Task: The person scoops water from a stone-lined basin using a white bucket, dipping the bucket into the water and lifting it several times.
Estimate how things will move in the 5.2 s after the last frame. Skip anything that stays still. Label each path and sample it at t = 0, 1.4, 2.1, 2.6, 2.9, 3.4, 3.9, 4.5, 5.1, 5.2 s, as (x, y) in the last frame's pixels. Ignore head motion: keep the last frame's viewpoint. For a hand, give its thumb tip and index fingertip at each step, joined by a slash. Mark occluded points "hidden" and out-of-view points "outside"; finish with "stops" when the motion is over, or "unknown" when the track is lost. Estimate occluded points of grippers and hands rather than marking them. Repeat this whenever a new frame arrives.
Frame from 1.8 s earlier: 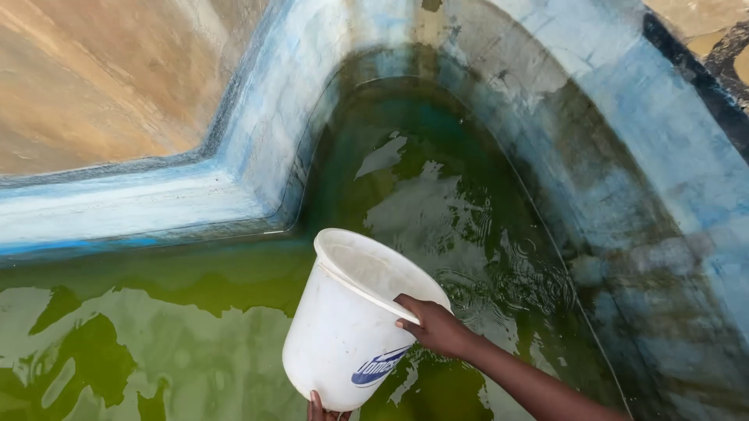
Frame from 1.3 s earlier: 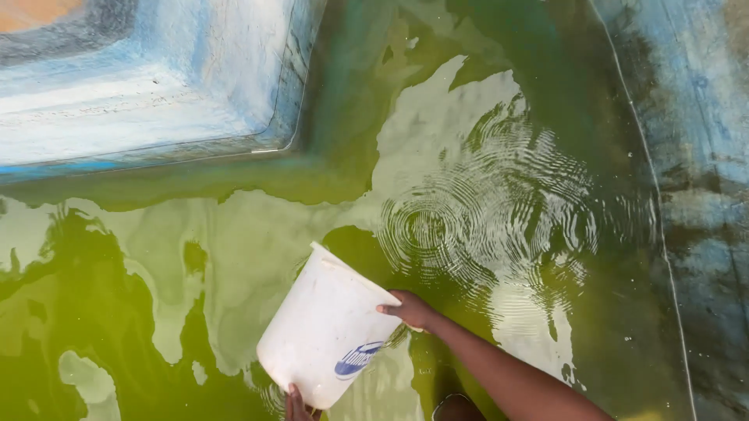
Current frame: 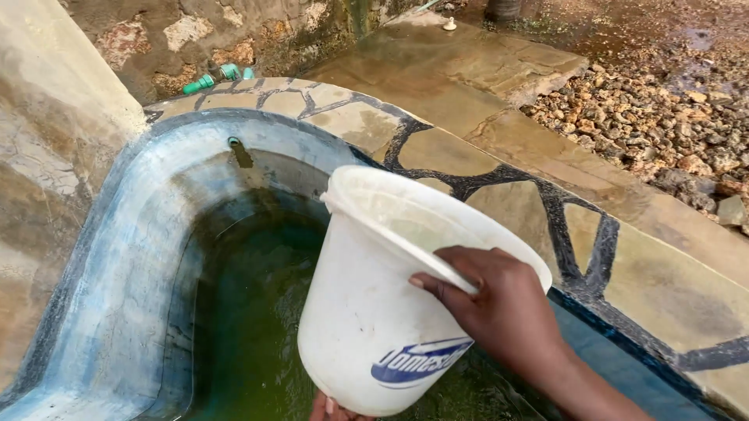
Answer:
white plastic bucket: (404, 290) (568, 159) (558, 158) (574, 147) (606, 129) (623, 122) (627, 130) (574, 169) (246, 385) outside
left hand: (334, 382)/(336, 370) (504, 227)/(452, 200) (498, 211)/(450, 195) (529, 199)/(469, 173) (576, 173)/(503, 130) (600, 163)/(527, 111) (603, 180)/(530, 126) (505, 259)/(448, 211) outside outside
right hand: (418, 284)/(427, 261) (637, 64)/(660, 94) (628, 64)/(636, 83) (638, 54)/(681, 74) (704, 46)/(712, 67) (748, 47)/outside outside (666, 89)/(713, 121) (275, 365)/(290, 355) outside/(262, 404)

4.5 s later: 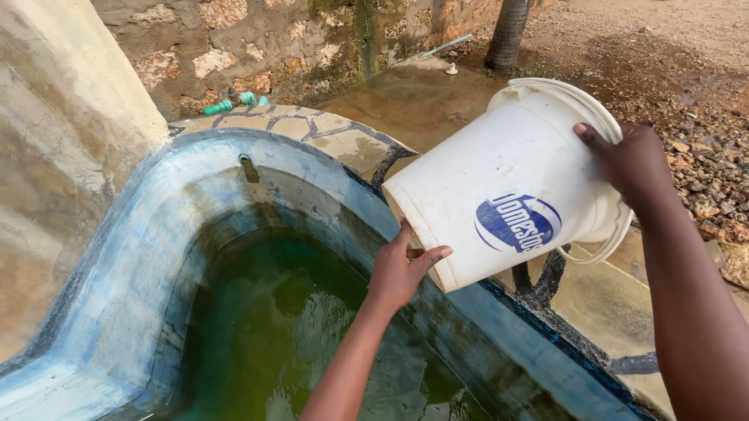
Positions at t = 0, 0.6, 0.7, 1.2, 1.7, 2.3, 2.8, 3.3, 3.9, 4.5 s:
white plastic bucket: (506, 185) (230, 359) outside outside outside (354, 419) (325, 326) (431, 254) (511, 198) (516, 189)
left hand: (445, 250)/(411, 215) outside outside outside outside outside unknown
right hand: (575, 128)/(610, 154) (257, 337)/(271, 332) (234, 400)/(242, 382) outside outside outside (310, 358)/(322, 361) (443, 194)/(453, 183) (549, 123)/(558, 134) (564, 118)/(569, 120)

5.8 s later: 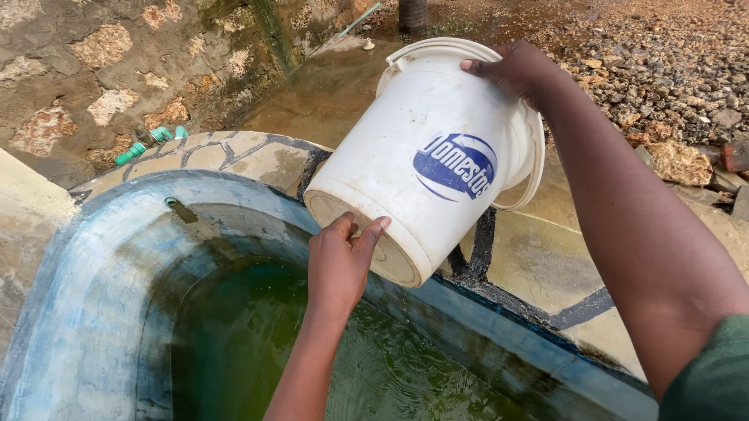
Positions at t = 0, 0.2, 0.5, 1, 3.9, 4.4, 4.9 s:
white plastic bucket: (424, 161) (425, 157) (432, 150) (436, 146) outside (289, 403) (304, 305)
left hand: (384, 226)/(360, 216) (384, 218)/(353, 204) (391, 199)/(354, 187) (395, 189)/(359, 175) outside unknown
right hand: (459, 66)/(486, 75) (466, 65)/(485, 77) (482, 60)/(500, 76) (496, 59)/(508, 68) outside outside (282, 248)/(306, 223)

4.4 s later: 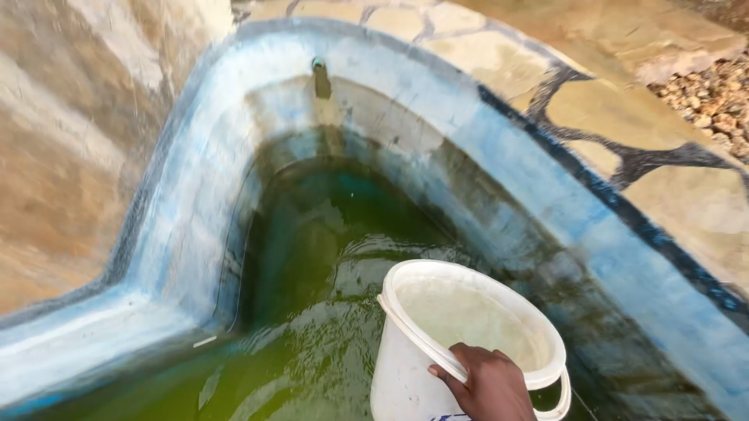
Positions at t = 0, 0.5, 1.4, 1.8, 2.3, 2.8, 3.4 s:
white plastic bucket: (462, 349) (674, 274) outside outside outside outside outside
right hand: (433, 370)/(455, 372) outside outside outside outside outside outside

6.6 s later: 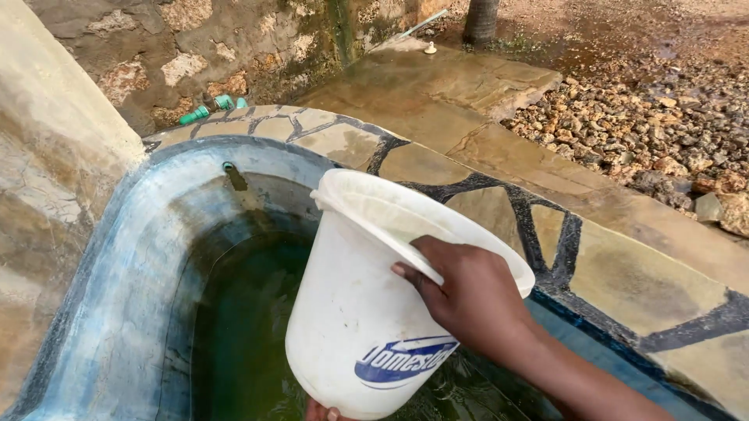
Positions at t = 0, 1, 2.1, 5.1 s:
white plastic bucket: (392, 295) (528, 174) (587, 140) outside
left hand: (326, 377)/(328, 364) (479, 263)/(436, 225) (583, 182)/(496, 139) outside
right hand: (401, 263)/(419, 269) (566, 89)/(588, 106) (670, 64)/(669, 81) outside

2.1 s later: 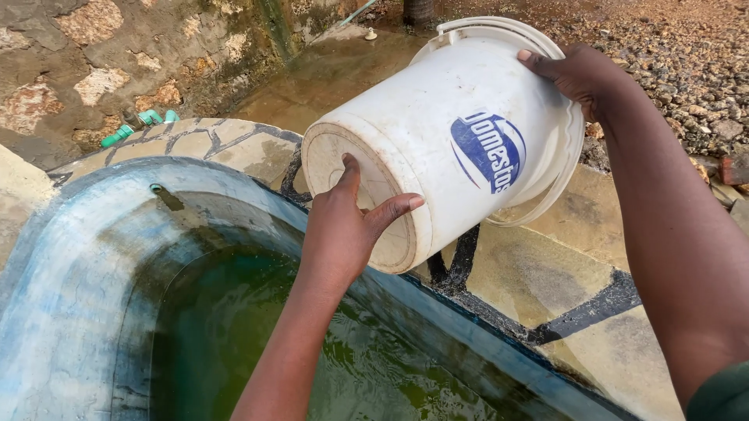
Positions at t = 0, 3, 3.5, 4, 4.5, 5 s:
white plastic bucket: (445, 143) outside (241, 417) (330, 283) (387, 206) (400, 195)
left hand: (415, 196)/(349, 154) outside unknown
right hand: (518, 55)/(528, 69) outside outside (264, 255)/(285, 246) (394, 112)/(417, 117) (428, 105)/(454, 105)

